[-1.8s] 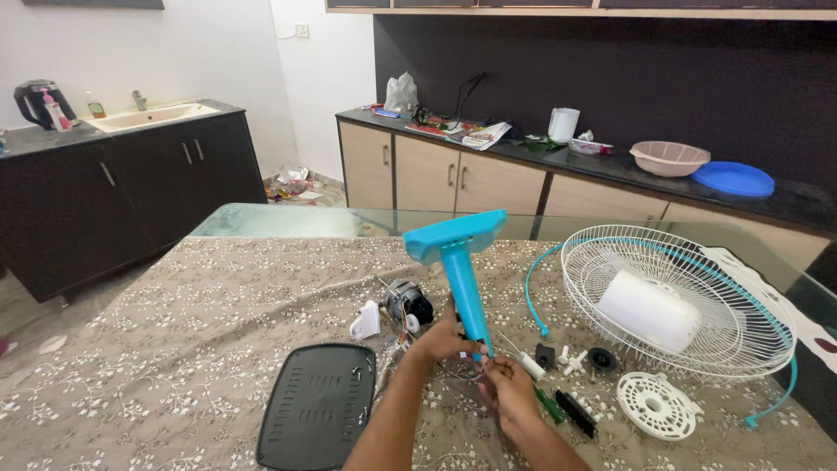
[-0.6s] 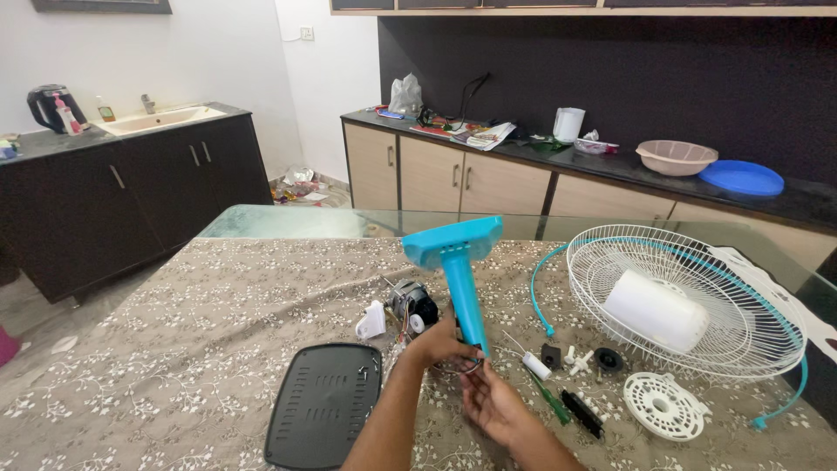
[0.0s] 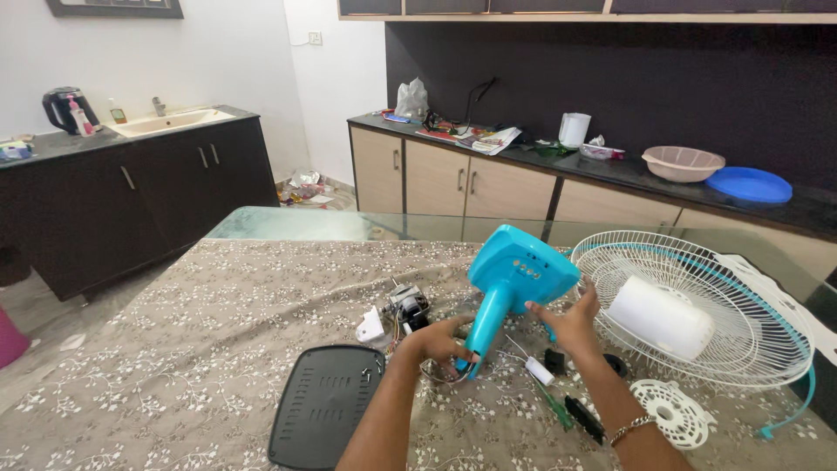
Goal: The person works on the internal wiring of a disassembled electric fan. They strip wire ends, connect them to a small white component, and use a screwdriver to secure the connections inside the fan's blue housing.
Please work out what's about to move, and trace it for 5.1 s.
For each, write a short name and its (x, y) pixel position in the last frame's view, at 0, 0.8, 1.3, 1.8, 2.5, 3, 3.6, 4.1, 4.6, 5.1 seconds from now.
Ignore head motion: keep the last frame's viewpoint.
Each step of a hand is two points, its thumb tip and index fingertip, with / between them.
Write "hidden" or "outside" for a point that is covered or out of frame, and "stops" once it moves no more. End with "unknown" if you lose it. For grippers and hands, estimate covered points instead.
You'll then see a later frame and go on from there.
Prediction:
blue fan base housing: (510, 288) (517, 292) (535, 308) (548, 329) (545, 346) (536, 342) (532, 342) (516, 350) (505, 365) (462, 393)
bundle of motor wires: (442, 374) (454, 369) (444, 369) (423, 355) (418, 359) (425, 345) (413, 342) (538, 342) (526, 355) (498, 376)
left hand: (474, 363)/(475, 318) (452, 376)/(446, 366) (458, 365)/(456, 359) (417, 367)/(420, 355) (403, 369)/(410, 346) (427, 350)/(425, 340) (403, 331)/(405, 327) (407, 331)/(409, 331) (415, 326)/(404, 329) (415, 312)/(401, 322)
right hand: (528, 304)/(590, 277) (545, 295)/(565, 283) (560, 321)/(569, 306) (569, 346)/(583, 336) (554, 379)/(570, 374) (539, 390)/(562, 379) (536, 388)/(555, 380) (509, 410)/(516, 392) (480, 438)/(490, 424) outside

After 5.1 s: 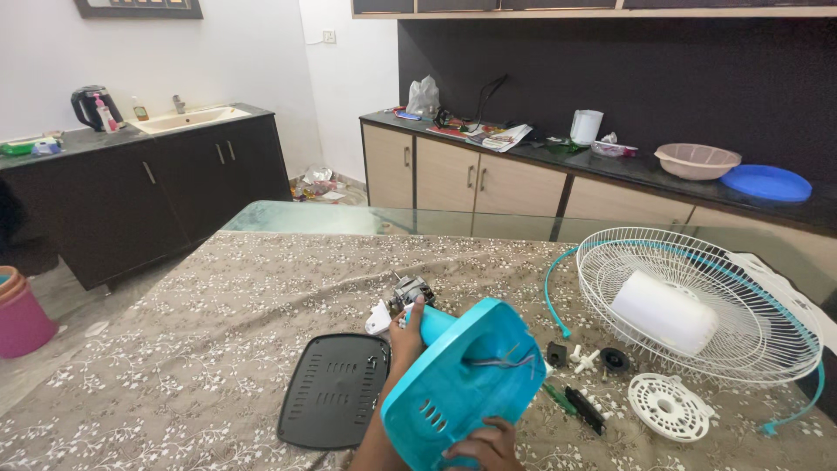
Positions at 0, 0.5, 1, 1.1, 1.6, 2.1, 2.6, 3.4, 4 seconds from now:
blue fan base housing: (464, 377) (467, 376) (466, 373) (467, 377) (490, 386) (498, 390) (494, 372) (494, 312) (467, 318)
fan motor: (412, 292) (412, 292) (412, 292) (412, 292) (412, 292) (412, 292) (421, 282) (416, 262) (415, 261)
bundle of motor wires: (501, 362) (499, 380) (477, 382) (480, 383) (505, 390) (514, 391) (510, 367) (502, 320) (476, 329)
left hand: (421, 299)/(407, 309) (412, 292)/(398, 306) (409, 292)/(393, 303) (411, 293)/(391, 309) (438, 309)/(410, 323) (452, 328)/(417, 327) (422, 306)/(404, 274) (436, 275)/(394, 251) (432, 258)/(404, 247)
right hand: (449, 466)/(447, 462) (519, 373)/(526, 355) (474, 396)/(472, 366) (477, 397)/(476, 368) (508, 404)/(505, 377) (513, 400)/(511, 395) (518, 361)/(507, 355) (503, 320)/(504, 304) (478, 331)/(472, 324)

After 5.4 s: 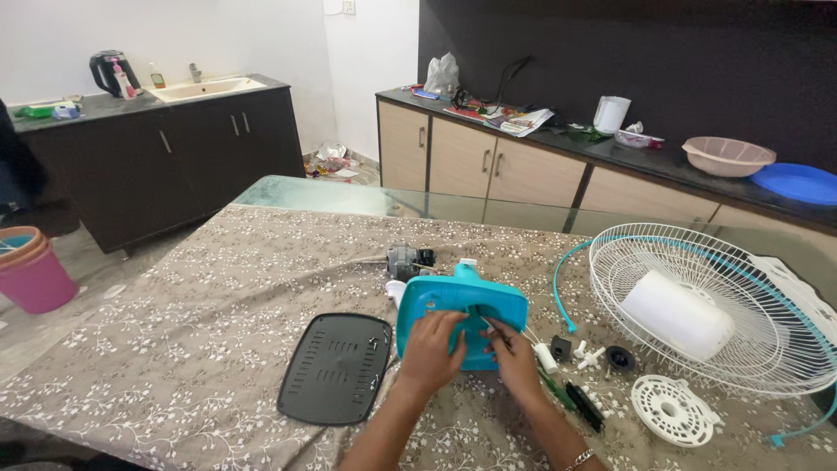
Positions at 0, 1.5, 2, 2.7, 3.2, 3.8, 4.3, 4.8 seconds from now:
white capacitor with leads: (545, 357) (545, 357) (545, 357) (545, 357) (545, 357) (545, 357) (540, 356) (535, 329)
bundle of motor wires: (493, 328) (445, 334) (453, 317) (458, 324) (467, 313) (465, 326) (453, 317) (461, 342)
left hand: (462, 335)/(463, 315) (459, 336)/(465, 329) (459, 333)/(462, 319) (461, 334)/(459, 323) (456, 322)/(458, 318) (461, 344)/(467, 320) (475, 395)/(475, 360) (428, 316)/(408, 306)
right hand: (491, 334)/(486, 319) (473, 341)/(470, 313) (469, 336)/(467, 316) (474, 346)/(467, 321) (482, 328)/(478, 321) (473, 345)/(474, 343) (521, 317)/(531, 317) (531, 321)/(537, 318)

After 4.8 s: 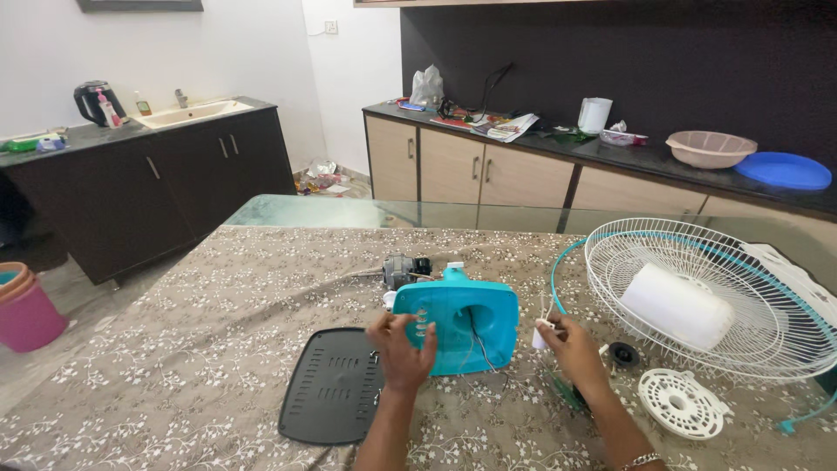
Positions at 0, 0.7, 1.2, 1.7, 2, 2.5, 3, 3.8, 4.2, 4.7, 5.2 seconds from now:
white capacitor with leads: (541, 335) (482, 337) (472, 337) (516, 313) (535, 320) (496, 331) (491, 333) (485, 339) (480, 341) (480, 343) (477, 347)
left hand: (432, 325)/(411, 316) (488, 351)/(478, 316) (468, 343)/(464, 326) (449, 324)/(451, 320) (414, 322)/(427, 325) (483, 352)/(483, 337) (479, 349)/(478, 343) (383, 385)/(382, 376) (372, 398)/(367, 391) stops
right hand: (538, 328)/(544, 324) (496, 338)/(492, 327) (473, 355)/(473, 324) (524, 317)/(513, 309) (552, 312)/(521, 305) (492, 335)/(485, 318) (492, 341)/(487, 315) (481, 347)/(477, 334) (477, 351)/(473, 338) (475, 353)/(473, 340) (473, 358)/(472, 343)

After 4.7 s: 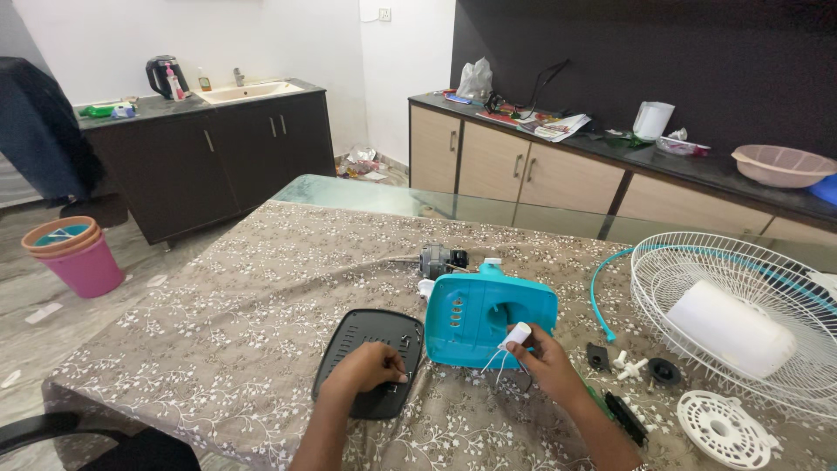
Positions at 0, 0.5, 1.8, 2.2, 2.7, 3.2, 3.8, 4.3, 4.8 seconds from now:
white capacitor with leads: (517, 336) (513, 340) (503, 376) (503, 376) (501, 372) (500, 376) (504, 373) (521, 350) (524, 373)
thin green-handled tool: (598, 399) (598, 399) (598, 399) (598, 399) hidden hidden hidden (607, 404) (585, 345)
bundle of motor wires: (509, 317) (509, 317) (529, 332) (531, 335) (566, 317) stops
left hand: (402, 380)/(399, 372) (402, 376)/(399, 371) (519, 347)/(515, 330) (510, 362)/(503, 353) (515, 383)/(515, 369) (507, 404)/(513, 376) (518, 381)/(510, 368) (534, 346)/(526, 348) (535, 334)/(534, 341)
right hand: (511, 346)/(508, 333) (507, 350)/(507, 336) (526, 344)/(516, 345) (523, 346)/(515, 346) (564, 344)/(558, 335) (546, 402)/(540, 389) (551, 385)/(552, 374) (583, 381)/(591, 373) (595, 313)/(577, 313)

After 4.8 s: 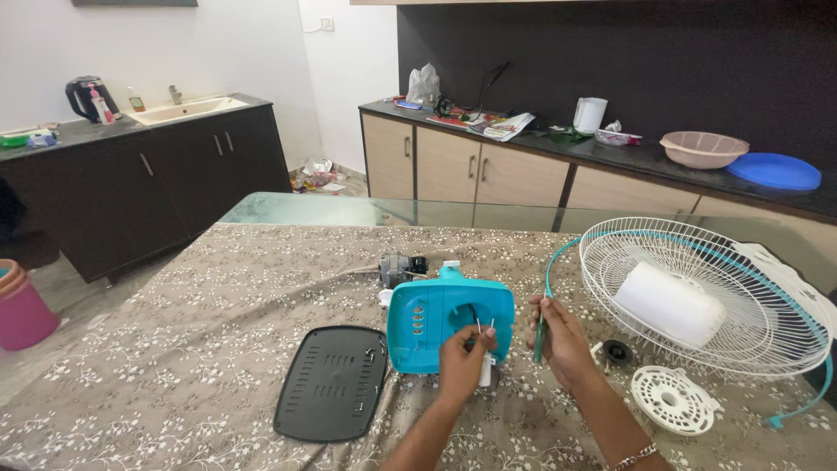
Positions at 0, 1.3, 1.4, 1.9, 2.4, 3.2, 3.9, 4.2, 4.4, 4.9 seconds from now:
thin green-handled tool: (539, 338) (497, 350) (497, 346) (502, 346) stops
left hand: (492, 332)/(492, 339) (488, 328)/(491, 321) (488, 328)/(490, 321) (485, 333)/(486, 321) (480, 334)/(480, 324) (481, 336)/(482, 326) (482, 338)/(482, 329) (477, 332)/(476, 321) (478, 334)/(478, 325) (479, 337)/(483, 328)
right hand: (546, 305)/(530, 307) (501, 334)/(493, 329) (498, 337)/(492, 328) (493, 339)/(491, 329) stops

